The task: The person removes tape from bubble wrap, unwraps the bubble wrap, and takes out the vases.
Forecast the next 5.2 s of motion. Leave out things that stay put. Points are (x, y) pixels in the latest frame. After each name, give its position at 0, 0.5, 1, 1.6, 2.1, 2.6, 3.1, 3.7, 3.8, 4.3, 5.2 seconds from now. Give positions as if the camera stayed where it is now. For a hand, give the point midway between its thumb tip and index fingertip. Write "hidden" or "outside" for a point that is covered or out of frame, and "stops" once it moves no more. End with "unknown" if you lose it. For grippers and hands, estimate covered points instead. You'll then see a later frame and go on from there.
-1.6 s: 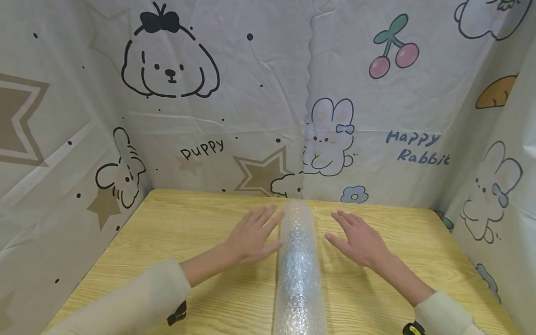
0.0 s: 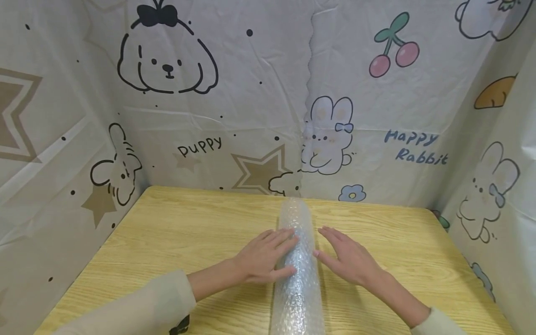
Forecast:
clear bubble wrap sheet: (297, 269) (297, 269) (298, 270) (299, 271) (298, 270) (298, 271) (299, 271) (303, 270) (304, 270) (306, 271) (310, 273)
right hand: (309, 236) (305, 240) (295, 250) (299, 251) (304, 261) (300, 254) (301, 252) (316, 253) (318, 254) (326, 261) (338, 270)

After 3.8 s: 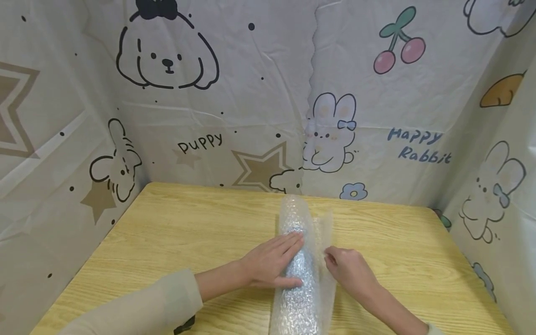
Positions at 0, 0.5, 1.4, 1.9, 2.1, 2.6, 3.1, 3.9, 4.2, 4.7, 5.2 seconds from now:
light blue ceramic vase: (297, 262) (297, 262) (297, 262) (297, 262) (297, 262) (297, 262) (296, 263) (286, 263) (282, 263) stops
right hand: (318, 252) (327, 259) (339, 269) (340, 268) (338, 263) (322, 254) (298, 258) (276, 258) (267, 258) (259, 258) (287, 253)

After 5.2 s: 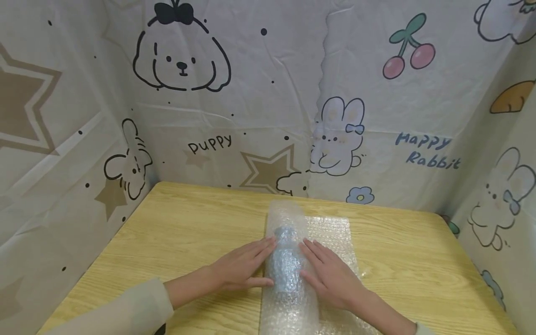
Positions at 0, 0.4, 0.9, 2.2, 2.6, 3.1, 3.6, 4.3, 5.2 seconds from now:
right hand: (293, 254) (307, 258) (312, 275) unknown

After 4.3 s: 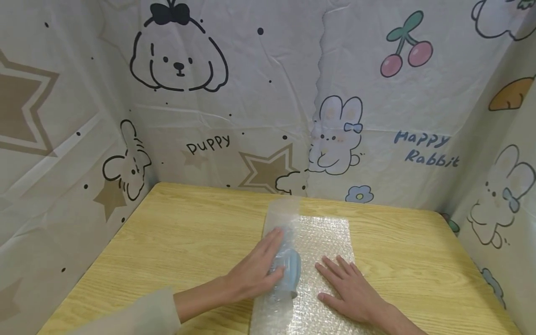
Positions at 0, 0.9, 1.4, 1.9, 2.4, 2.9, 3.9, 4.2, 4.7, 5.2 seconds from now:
clear bubble wrap sheet: (303, 272) (300, 273) (298, 272) (294, 272) (289, 272) (286, 273) (282, 274) stops
left hand: (277, 244) (260, 243) (246, 241) (233, 241) (224, 243) (215, 241) (210, 237) (219, 235) (242, 235) (261, 238)

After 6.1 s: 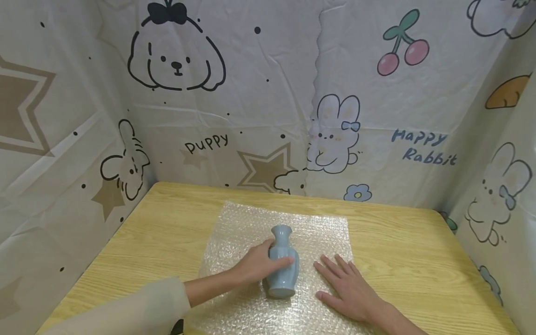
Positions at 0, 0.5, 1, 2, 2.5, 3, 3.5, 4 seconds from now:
light blue ceramic vase: (282, 263) (283, 264) (281, 267) (275, 214) (276, 194) (275, 188) stops
left hand: (278, 245) (280, 253) (278, 258) (274, 210) (272, 192) (270, 185) stops

